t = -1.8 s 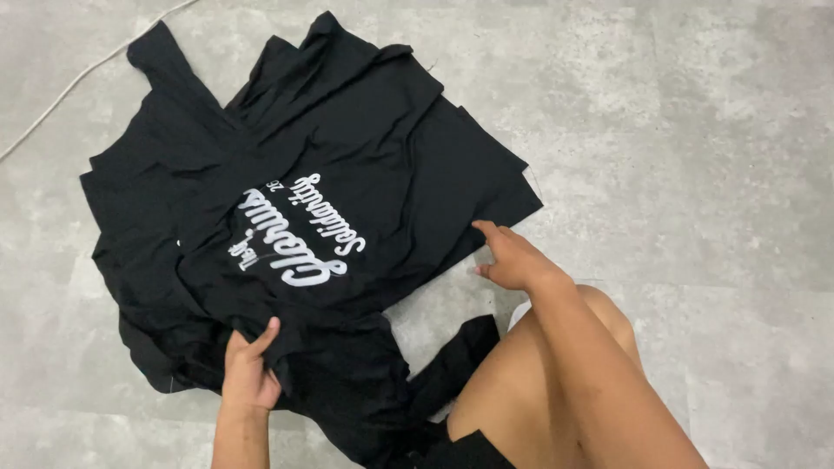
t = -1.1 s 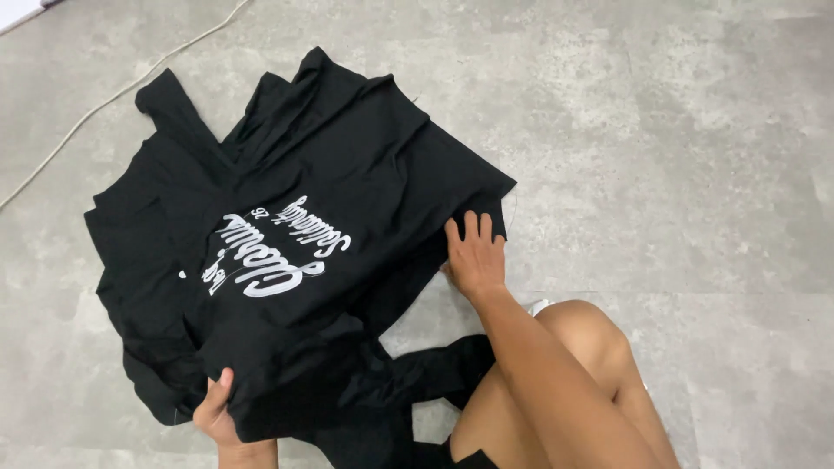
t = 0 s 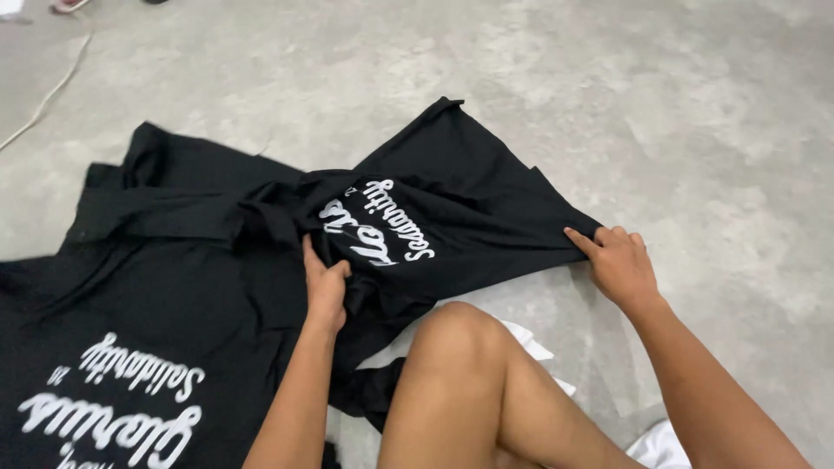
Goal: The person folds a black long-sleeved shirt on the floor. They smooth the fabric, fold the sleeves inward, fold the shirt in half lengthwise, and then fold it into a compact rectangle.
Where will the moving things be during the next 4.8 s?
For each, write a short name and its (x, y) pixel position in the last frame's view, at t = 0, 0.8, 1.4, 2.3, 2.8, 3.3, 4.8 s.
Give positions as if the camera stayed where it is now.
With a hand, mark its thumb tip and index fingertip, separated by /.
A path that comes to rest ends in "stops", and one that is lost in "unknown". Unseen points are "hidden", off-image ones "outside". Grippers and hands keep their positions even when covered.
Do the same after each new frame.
black long-sleeved shirt with white lettering: (430, 221) (684, 269) (687, 277) (685, 276) (693, 278) stops
left hand: (346, 273)/(303, 234) (532, 243)/(520, 212) (542, 280)/(532, 251) (546, 290)/(534, 233) (547, 281)/(535, 255) (540, 242)/(548, 225) (547, 236)/(533, 212)
right hand: (599, 251)/(573, 237) (773, 436)/(767, 407) (792, 453)/(810, 461) (797, 451)/(795, 450) (793, 434)/(813, 465) (816, 431)/(802, 422) (813, 445)/outside

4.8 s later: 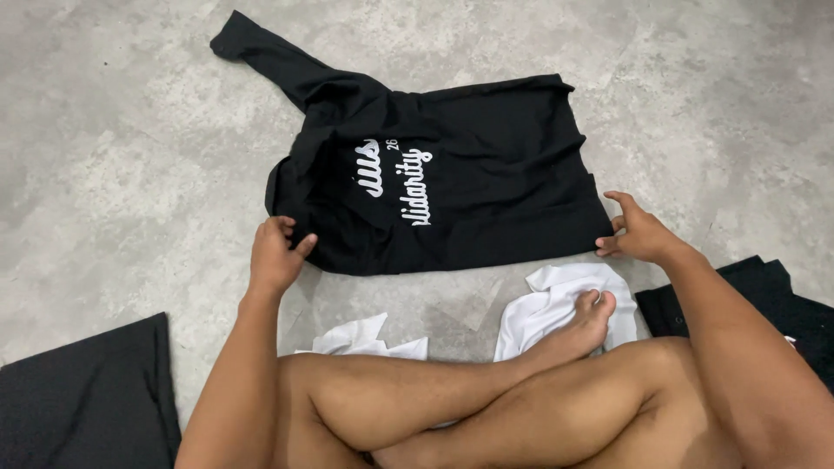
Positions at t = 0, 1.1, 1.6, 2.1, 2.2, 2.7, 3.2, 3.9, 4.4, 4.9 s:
black long-sleeved shirt with white lettering: (437, 182) (433, 193) (432, 190) (426, 192) (418, 193) (404, 200) (406, 202) (410, 201) (416, 204) (401, 200)
left hand: (314, 238)/(289, 225) (298, 282)/(291, 286) (309, 300)/(281, 297) (314, 309)/(302, 299) (305, 304)/(298, 305) (294, 303)/(287, 323) (286, 310)/(279, 324) (294, 299)/(287, 322) (289, 300)/(283, 310) (285, 299)/(279, 307)
right hand: (597, 246)/(606, 200) (593, 248)/(618, 242) (597, 249)/(609, 239) (490, 227)/(482, 204) (439, 223)/(431, 202) (344, 181)/(341, 167) (405, 71)/(430, 42) (380, 146)/(413, 122) (392, 128)/(422, 115) (361, 111)/(361, 103)

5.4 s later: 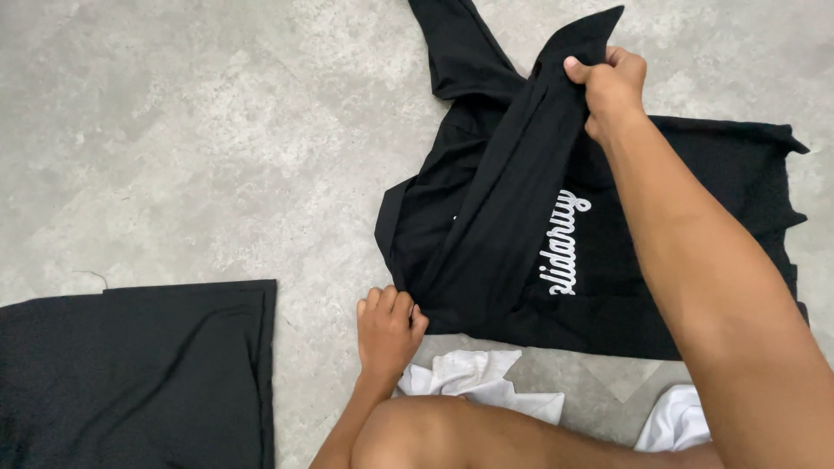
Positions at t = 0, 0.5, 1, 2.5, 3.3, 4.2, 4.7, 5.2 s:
black long-sleeved shirt with white lettering: (589, 234) (592, 234) (607, 239) (598, 241) (598, 243) (599, 247) (595, 247) (594, 239)
left hand: (409, 306)/(405, 314) (411, 305)/(407, 316) (412, 304)/(409, 310) (469, 339)/(469, 307) (579, 284)/(578, 243) (420, 332)/(435, 288) (427, 337)/(413, 334) (463, 345)/(477, 308)
right hand: (565, 62)/(577, 55) (574, 35)/(592, 11) (787, 199)/(818, 187) (748, 323)/(795, 269) (770, 306)/(815, 265) (647, 363)/(654, 302) (651, 360)/(667, 298) (679, 354)/(684, 303)

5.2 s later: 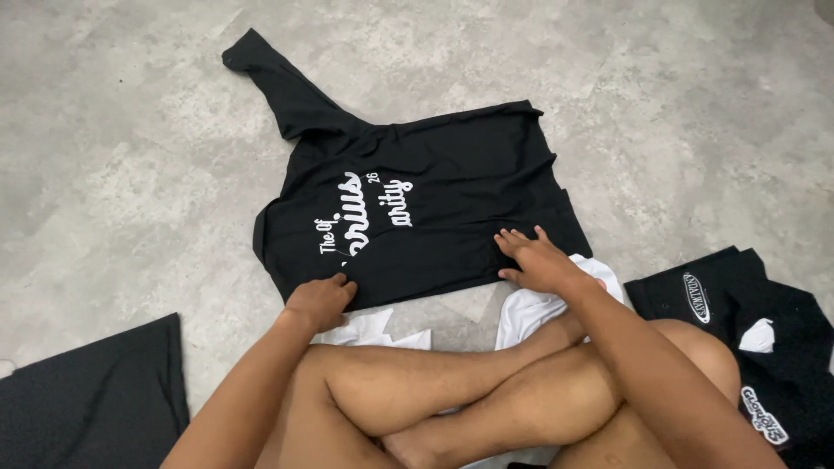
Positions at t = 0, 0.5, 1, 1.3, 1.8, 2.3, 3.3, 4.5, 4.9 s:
black long-sleeved shirt with white lettering: (414, 208) (415, 209) (407, 234) (407, 234) (409, 236) (409, 232) (418, 233) (422, 243) (415, 246)
left hand: (343, 320)/(351, 290) (340, 306)/(344, 292) (354, 339)/(332, 341) (367, 274)/(371, 241) (382, 294)/(388, 236) (384, 290)/(388, 237) (302, 183)/(271, 167) (312, 214)/(298, 211) (307, 211)/(300, 214)
right hand: (499, 273)/(495, 237) (520, 270)/(507, 249) (510, 292)/(504, 282) (520, 178)/(519, 158) (543, 105)/(533, 102) (513, 122)/(525, 98) (484, 137)/(498, 113) (539, 198)/(537, 192) (535, 211)/(537, 206)

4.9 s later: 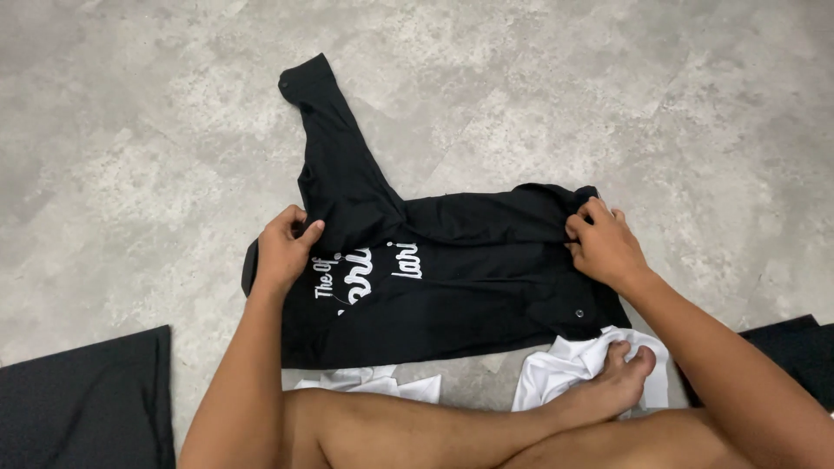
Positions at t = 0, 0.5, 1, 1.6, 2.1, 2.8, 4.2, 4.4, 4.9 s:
black long-sleeved shirt with white lettering: (437, 276) (430, 280) (433, 278) (433, 289) (427, 288) (428, 290) (427, 295) (429, 296) (427, 286)
left hand: (320, 227)/(312, 229) (313, 213)/(298, 193) (357, 238)/(330, 202) (348, 242)/(336, 238) (346, 246)/(333, 242) (342, 246)/(330, 241) (382, 301)/(386, 297) (385, 292)/(384, 284) (354, 253)/(358, 242)
right hand: (577, 247)/(580, 243) (508, 291)/(516, 234) (503, 247)/(493, 224) (533, 209)/(545, 198) (545, 210)/(535, 186) (582, 189)/(588, 189) (431, 224)/(425, 222) (435, 220)/(462, 203) (568, 199)/(601, 176)

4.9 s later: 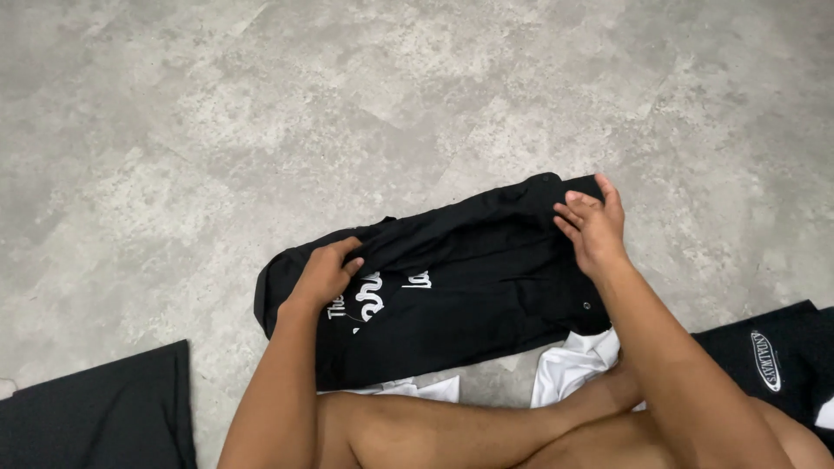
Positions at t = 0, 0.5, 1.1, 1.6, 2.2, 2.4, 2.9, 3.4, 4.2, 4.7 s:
left hand: (364, 261)/(367, 250) (333, 232)/(339, 220) (408, 282)/(418, 270) (351, 260)/(339, 241) (334, 257)/(326, 255) (323, 238)/(326, 249) (324, 233)/(327, 244) (313, 239)/(319, 226) (430, 272)/(410, 249) (435, 280)/(418, 259)
right hand: (568, 199)/(598, 176) (544, 198)/(562, 180) (557, 202)/(566, 190) (568, 206)/(579, 197) (557, 203)/(578, 180) (473, 261)/(492, 266) (418, 259)/(425, 261) (434, 276)/(441, 289) (516, 258)/(505, 227) (563, 241)/(554, 244)

